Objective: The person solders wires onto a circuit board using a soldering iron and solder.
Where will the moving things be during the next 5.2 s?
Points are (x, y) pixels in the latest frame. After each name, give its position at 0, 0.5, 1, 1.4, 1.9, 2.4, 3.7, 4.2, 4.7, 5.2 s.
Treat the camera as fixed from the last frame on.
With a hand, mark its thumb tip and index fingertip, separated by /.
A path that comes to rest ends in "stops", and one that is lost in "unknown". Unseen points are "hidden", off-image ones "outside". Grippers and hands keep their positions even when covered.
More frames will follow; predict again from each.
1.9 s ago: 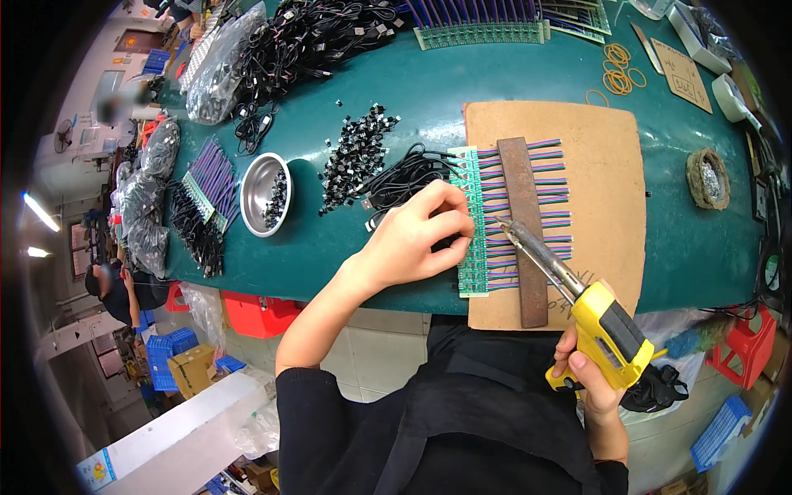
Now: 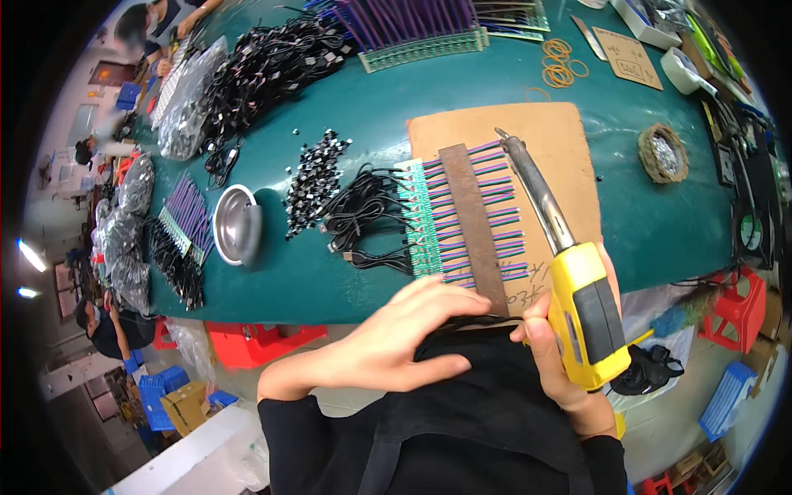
yellow soldering gun: (573, 287) (531, 293) (512, 302) (555, 304) (538, 315) (554, 311) (553, 316) (580, 289) (586, 285) (589, 294)
coiled black USB cable: (476, 327) (435, 333) (429, 334) (400, 261) (403, 263) (403, 262) (373, 252) (375, 259) stops
coiled black USB cable: hidden hidden hidden hidden hidden hidden hidden hidden (236, 106) (356, 238)
left hand: (455, 354)/(479, 306) (479, 331)/(474, 324) (465, 334)/(461, 328) (414, 251)/(410, 247) (417, 251)/(413, 247) (416, 249)/(411, 246) (395, 262)/(417, 254) (334, 162)/(328, 156) (242, 103)/(237, 85) (318, 151)/(322, 141)
right hand: (526, 318)/(572, 252) (482, 333)/(539, 258) (488, 329)/(526, 267) (538, 344)/(532, 305) (521, 353)/(519, 318) (535, 349)/(530, 311) (533, 354)/(534, 309) (566, 330)/(562, 292) (570, 328)/(570, 284) (564, 333)/(570, 283)

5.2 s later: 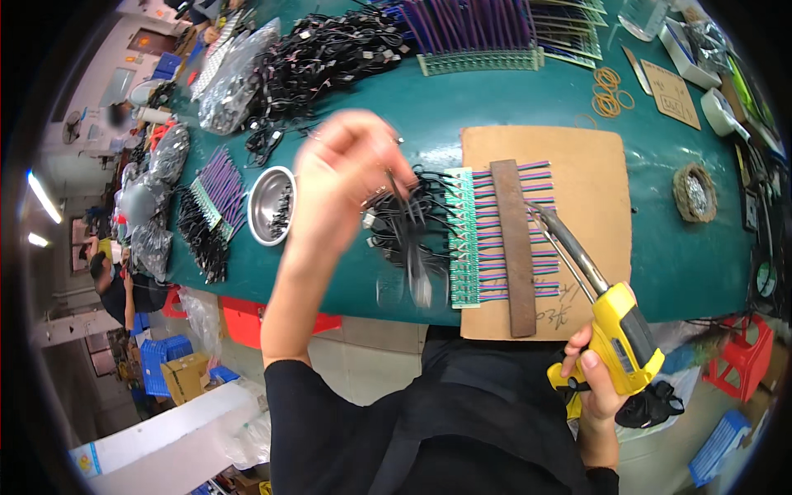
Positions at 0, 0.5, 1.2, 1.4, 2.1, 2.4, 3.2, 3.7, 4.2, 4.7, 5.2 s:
yellow soldering gun: (615, 319) (567, 321) (542, 329) (533, 331) (567, 347) (559, 345) (579, 348) (570, 352) (562, 353) (570, 350) (606, 331)
coiled black USB cable: (408, 235) (490, 328) (475, 354) (474, 368) (439, 269) (439, 269) (440, 272) (375, 246) (369, 257) (368, 254) (409, 257)
left hand: (384, 144)/(388, 135) (526, 338)/(524, 332) (504, 362)/(502, 353) (498, 367)/(495, 359) (458, 265)/(454, 260) (456, 266)/(453, 259) (456, 265)/(453, 259) (441, 270)/(459, 265) (441, 277)/(458, 267) (439, 275)/(454, 266) (370, 135)/(370, 128)
right hand: (588, 354)/(598, 307) (538, 338)/(591, 287) (515, 357)/(555, 303) (510, 359)/(557, 299) (545, 382)/(552, 344) (537, 380)/(547, 339) (555, 382)/(556, 350) (546, 387)/(557, 335) (539, 387)/(551, 338) (546, 384)/(555, 339) (586, 369)/(588, 334)

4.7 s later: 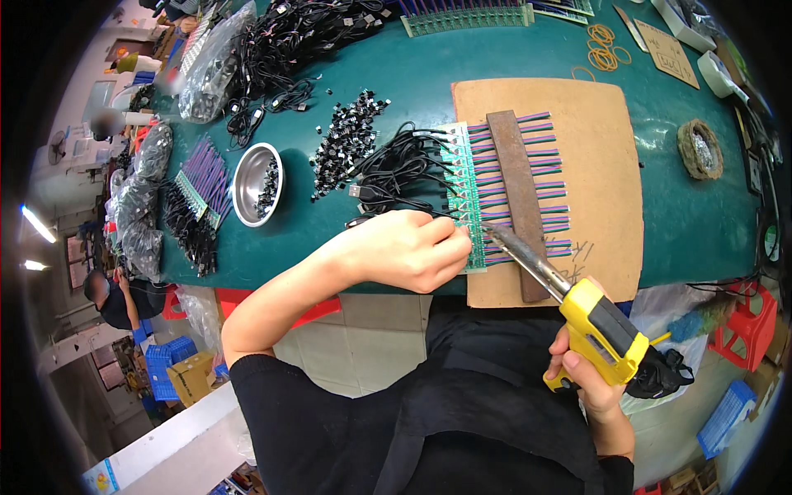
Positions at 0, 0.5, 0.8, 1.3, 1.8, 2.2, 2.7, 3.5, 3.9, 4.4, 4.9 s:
yellow soldering gun: (589, 317) (626, 295) (633, 296) (607, 293) (583, 301) (563, 297) (605, 311) (590, 321) stops
coiled black USB cable: (361, 223) (407, 223) (407, 223) (407, 223) (407, 223) (407, 223) hidden hidden hidden hidden hidden
coiled black USB cable: (292, 94) (292, 94) (299, 89) (468, 311) (487, 325) (482, 331) (441, 253) (448, 254) (447, 252) (409, 244) (407, 248)
left hand: (442, 241)/(457, 230) (357, 99)/(357, 91) (296, 63)/(297, 60) (514, 277)/(504, 267) (533, 328)/(528, 316) (519, 332)/(516, 324) (460, 241)/(456, 238) (458, 237)/(454, 239) (457, 236)/(456, 236) (443, 248)/(461, 242) (443, 250)/(462, 244)
right hand: (566, 355)/(572, 306) (607, 337)/(606, 299) (612, 339)/(609, 304) (559, 326)/(619, 253) (544, 324)/(604, 265) (534, 328)/(577, 262) (578, 349)/(579, 308) (566, 363)/(572, 311) (576, 360)/(579, 310) (573, 367)/(577, 313) (572, 364)/(576, 315)

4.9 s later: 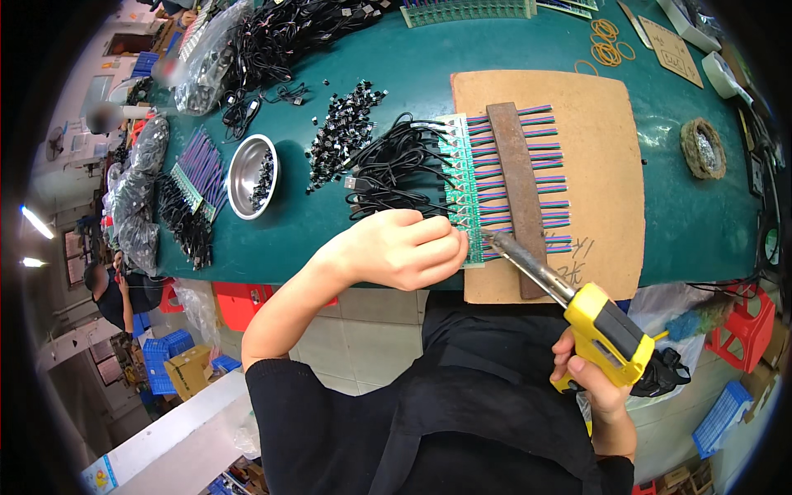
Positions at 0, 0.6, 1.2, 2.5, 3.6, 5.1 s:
yellow soldering gun: (594, 321) (618, 295) (643, 279) (577, 306) (598, 324) (606, 321)
coiled black USB cable: (291, 94) (291, 94) (332, 133) (502, 344) (436, 251) (452, 255)
left hand: (439, 244)/(458, 238) (371, 139)/(366, 133) (294, 118)/(317, 126) (519, 329)/(522, 320) (455, 252)/(449, 245) (463, 243)/(463, 239)
right hand: (570, 362)/(574, 312) (601, 342)/(599, 294) (609, 318)/(619, 272) (527, 334)/(587, 273) (578, 363)/(586, 297) (587, 359)/(595, 294)

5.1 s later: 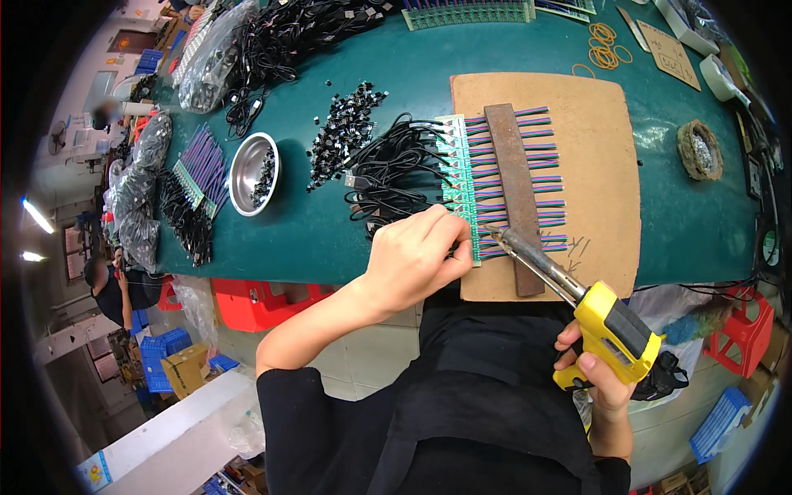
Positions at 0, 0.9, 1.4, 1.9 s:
yellow soldering gun: (601, 318) (586, 322) (614, 301) (626, 291)
coiled black USB cable: (449, 251) (429, 234) (404, 235) (399, 233)
left hand: (460, 239)/(460, 236) (443, 247)/(460, 240) (447, 244)/(460, 239) (291, 76)/(282, 73)
right hand: (583, 356)/(591, 291) (566, 359)/(573, 300) (596, 344)/(593, 305) (613, 333)/(610, 291)

